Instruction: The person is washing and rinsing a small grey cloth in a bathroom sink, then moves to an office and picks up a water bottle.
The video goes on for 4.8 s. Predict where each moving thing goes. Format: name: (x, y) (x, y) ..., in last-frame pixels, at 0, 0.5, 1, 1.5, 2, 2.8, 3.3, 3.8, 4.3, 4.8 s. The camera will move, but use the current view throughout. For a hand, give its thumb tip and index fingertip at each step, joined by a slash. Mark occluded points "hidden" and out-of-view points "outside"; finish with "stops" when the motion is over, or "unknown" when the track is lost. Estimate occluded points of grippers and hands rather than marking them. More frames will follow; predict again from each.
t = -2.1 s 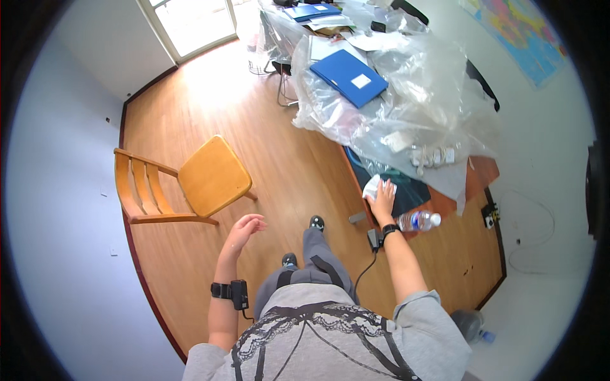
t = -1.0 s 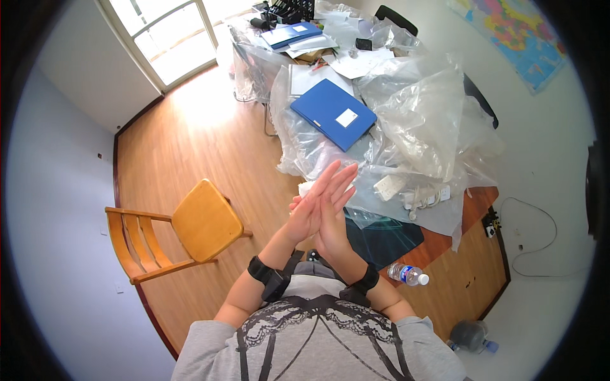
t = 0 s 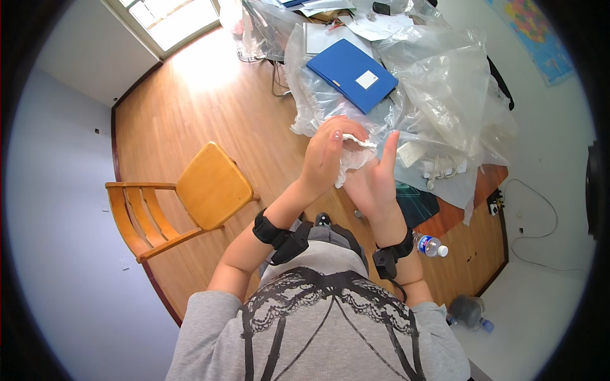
white tissue: (354, 156) (360, 157) (318, 143) (360, 147) (329, 159) (318, 159) (323, 166) (331, 156) (342, 150) (411, 330)
left hand: (340, 128)/(359, 136) (349, 164)/(369, 141) (305, 108)/(346, 113) (336, 147)/(347, 156) (319, 125)/(327, 143) (304, 122)/(335, 112) (299, 120)/(319, 108) (298, 117)/(327, 101) (285, 117)/(318, 94) (265, 139)/(296, 123)
right hand: (397, 132)/(339, 122) (388, 133)/(337, 125) (395, 157)/(369, 168) (373, 163)/(330, 155) (361, 146)/(359, 128) (336, 165)/(336, 150) (320, 171)/(321, 150) (345, 155)/(342, 144) (344, 152)/(345, 139) (494, 336)/(504, 329)

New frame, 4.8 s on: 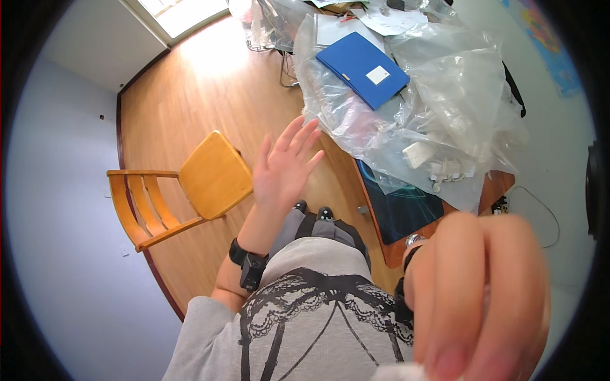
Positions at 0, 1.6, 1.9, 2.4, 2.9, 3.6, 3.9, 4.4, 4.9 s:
white tissue: (400, 373) (403, 368) outside hidden hidden hidden hidden hidden hidden
left hand: (266, 134)/(300, 117) outside outside outside outside outside outside outside outside
right hand: outside (412, 372)/(436, 358) outside outside outside outside outside outside outside

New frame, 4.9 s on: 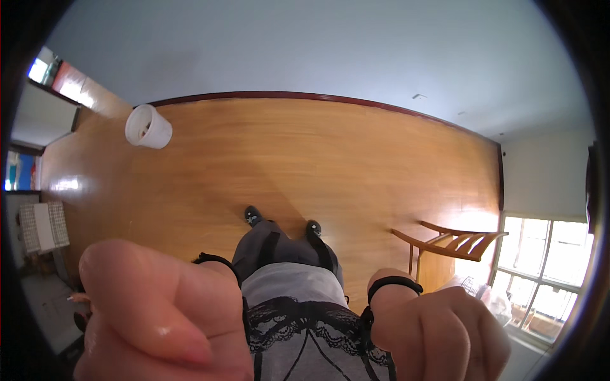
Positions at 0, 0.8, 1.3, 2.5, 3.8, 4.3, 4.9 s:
white tissue: hidden (222, 107) (160, 105) hidden hidden hidden hidden
left hand: outside (19, 199)/(19, 193) (143, 113)/(144, 95) (163, 149)/(163, 153) (232, 372)/(235, 377) (320, 334)/(324, 329) (324, 270)/(319, 271)
right hand: outside (230, 98)/(230, 94) (169, 95)/(166, 91) (188, 189)/(183, 187) (284, 340)/(287, 335) (304, 360)/(307, 355) outside

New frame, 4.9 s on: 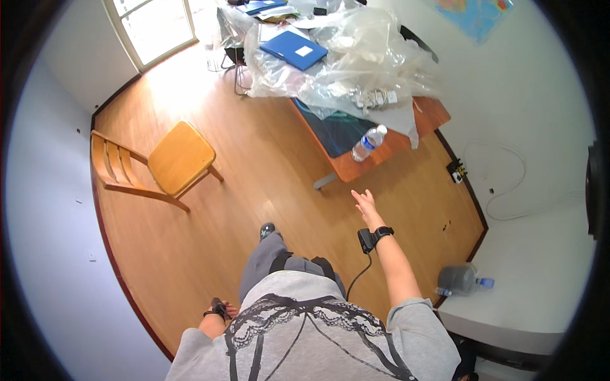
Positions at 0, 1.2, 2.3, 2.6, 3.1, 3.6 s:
clear water bottle with blue label: (368, 144) (298, 178) (273, 133) (283, 79) (319, 23) outside
white bottle cap: (381, 130) (293, 168) hidden hidden hidden hidden
left hand: (223, 288)/(227, 291) (291, 163)/(280, 162) (202, 156)/(205, 172) (211, 228)/(222, 238) (215, 244)/(224, 253) (229, 233)/(236, 241)
right hand: (354, 189)/(363, 188) (297, 186)/(287, 173) (271, 145)/(272, 124) (277, 104)/(269, 67) (313, 62)/(298, 23) outside

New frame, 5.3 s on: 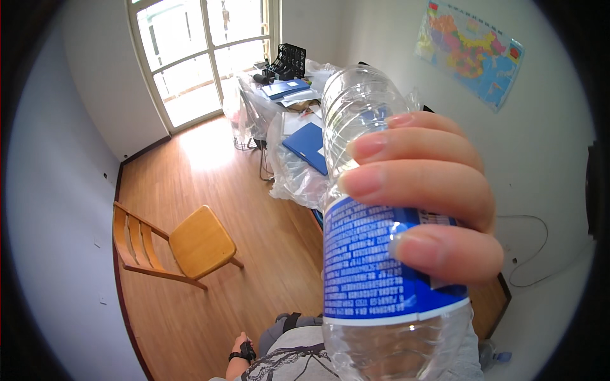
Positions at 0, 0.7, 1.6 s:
clear water bottle with blue label: hidden (318, 264) (319, 304)
white bottle cap: hidden (250, 283) (303, 299)
left hand: (243, 329)/(249, 337) (253, 282)/(254, 284) (311, 299)/(297, 295)

